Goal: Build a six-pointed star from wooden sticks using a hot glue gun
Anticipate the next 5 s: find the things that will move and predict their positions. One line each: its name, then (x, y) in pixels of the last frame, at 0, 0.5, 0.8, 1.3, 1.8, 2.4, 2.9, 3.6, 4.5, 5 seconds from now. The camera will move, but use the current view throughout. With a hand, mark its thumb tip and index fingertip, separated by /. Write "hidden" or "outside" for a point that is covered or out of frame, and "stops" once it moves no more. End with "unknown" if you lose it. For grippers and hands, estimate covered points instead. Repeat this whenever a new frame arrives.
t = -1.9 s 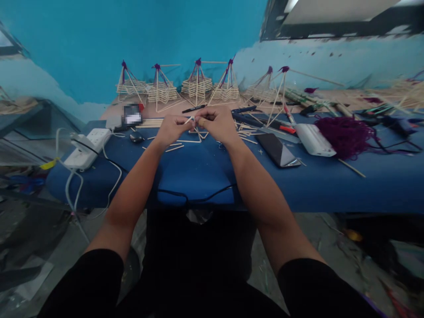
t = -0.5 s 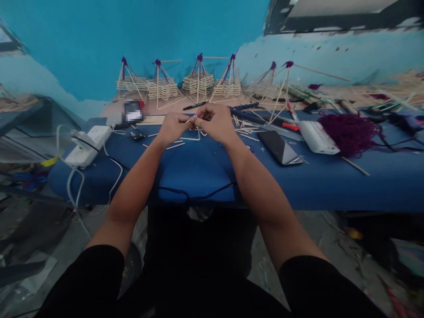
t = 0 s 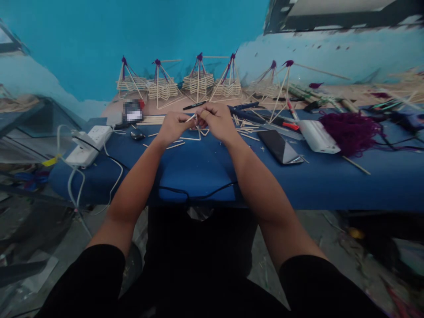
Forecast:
left hand: (197, 120)/(194, 128) (198, 115)/(195, 115) (194, 115)/(193, 114) (193, 115)/(192, 116) (194, 114)/(194, 114) (194, 111)/(192, 117) (197, 112)/(191, 118) (193, 110)/(191, 118) (193, 115)/(194, 114) (194, 115)/(195, 113)
right hand: (191, 109)/(196, 118) (191, 115)/(194, 117) stops

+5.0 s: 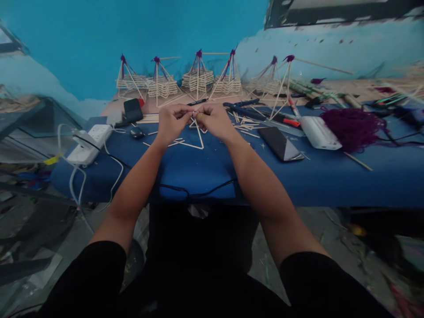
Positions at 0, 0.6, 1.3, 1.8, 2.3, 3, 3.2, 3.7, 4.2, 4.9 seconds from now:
wooden stick triangle: (193, 135) (192, 136) (193, 135) (193, 135) (192, 130) (193, 115) (193, 111) (193, 108) (193, 107) (196, 102)
left hand: (193, 113)/(194, 111) (191, 112)/(194, 110) (191, 112)/(193, 115) (193, 110)/(191, 117) (194, 111)/(193, 112) (196, 111)/(194, 109) (197, 113)/(193, 112) (194, 114)/(194, 113) (196, 112)/(193, 113) (178, 101)/(180, 105)
right hand: (191, 115)/(197, 120) (191, 115)/(195, 120) (194, 117)/(196, 120) (192, 116)/(195, 120) (194, 113)/(194, 116) (193, 111)/(191, 113) (196, 111)/(191, 113) (199, 111)/(192, 114) (200, 111)/(192, 112) (198, 96)/(200, 112)

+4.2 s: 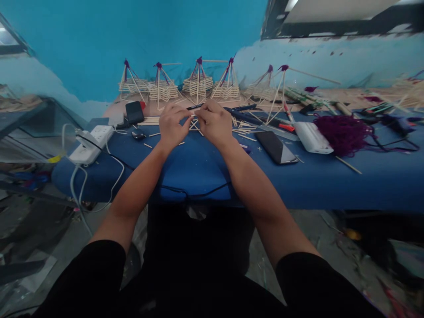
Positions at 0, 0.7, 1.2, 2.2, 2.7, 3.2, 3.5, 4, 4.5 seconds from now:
wooden stick triangle: (193, 110) (196, 105) (193, 114) (185, 120) (187, 118) (204, 105) (206, 103) stops
left hand: (196, 115)/(193, 116) (179, 104)/(181, 108) (179, 108)/(177, 108) (180, 106)/(178, 108) (178, 107)/(178, 107) (184, 110)/(184, 112) (187, 114)/(187, 114) (187, 110)/(188, 111) (188, 109)/(188, 115)
right hand: (200, 114)/(192, 115) (199, 101)/(200, 115) (189, 113)/(194, 125) (182, 127)/(185, 134) (185, 120)/(192, 130) (205, 100)/(208, 113) (209, 100)/(211, 111) (213, 100)/(211, 107) (213, 101)/(211, 107)

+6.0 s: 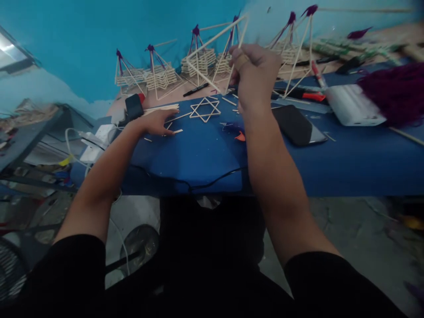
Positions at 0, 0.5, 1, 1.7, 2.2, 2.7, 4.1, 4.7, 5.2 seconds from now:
wooden stick triangle: (219, 55) (219, 56) (222, 53) (197, 105) (190, 144) (189, 143) (189, 142) (189, 143) (185, 133)
six-pointed wooden stick star: (205, 110) (205, 110) (203, 108) (188, 145) stops
small bunch of loose wooden sticks: (174, 129) hidden hidden (165, 121) stops
left hand: (170, 134)/(179, 118) (183, 120)/(191, 113) (194, 122)/(200, 121) (199, 151)/(200, 153) (172, 154)/(174, 150) (172, 152)/(177, 152) (174, 152)/(178, 149) (173, 151)/(178, 151) (168, 146)/(173, 142)
right hand: (230, 36)/(227, 52) (229, 34)/(225, 57) (233, 30)/(224, 52) (201, 96)/(204, 106) (197, 135)/(199, 143) (198, 150)/(194, 145) (206, 149)/(198, 148) (205, 150)/(198, 150) (204, 140)/(196, 140)

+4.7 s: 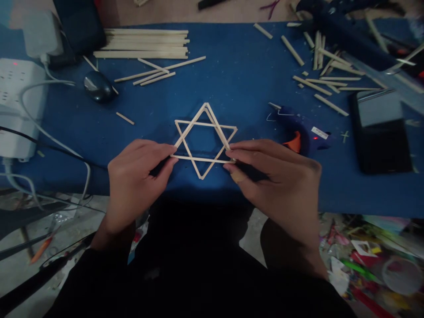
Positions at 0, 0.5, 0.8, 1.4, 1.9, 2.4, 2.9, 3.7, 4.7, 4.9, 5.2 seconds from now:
wooden stick triangle: (204, 141) (207, 135) (221, 107) (219, 170) (203, 140) (204, 143) (203, 141) (205, 140) (137, 140) stops
left hand: (173, 154)/(182, 155) (166, 155)/(177, 150) (155, 161)/(154, 159) (237, 219)/(231, 220) (183, 165)/(178, 148) (180, 156)/(188, 151) (178, 156)/(187, 143) (184, 157)/(190, 142) (120, 162)/(126, 155) (129, 163)/(135, 146) (175, 167)/(199, 156)
right hand: (231, 161)/(218, 159) (248, 162)/(232, 161) (262, 162)/(290, 100) (232, 175)/(247, 141) (217, 126)/(207, 113) (216, 163)/(215, 147) (223, 161)/(213, 148) (225, 162)/(214, 150) (284, 144)/(310, 162) (274, 145)/(305, 159) (291, 154)/(305, 158)

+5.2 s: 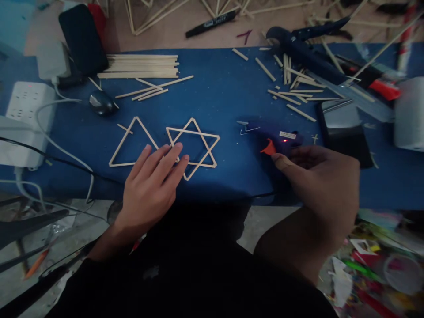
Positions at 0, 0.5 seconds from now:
six-pointed wooden stick star: (191, 148) (208, 143)
blue hot glue gun: (277, 139) (317, 138)
left hand: (171, 170)/(191, 160) (191, 163)/(207, 154)
right hand: (271, 155)/(284, 159) (298, 161)/(306, 158)

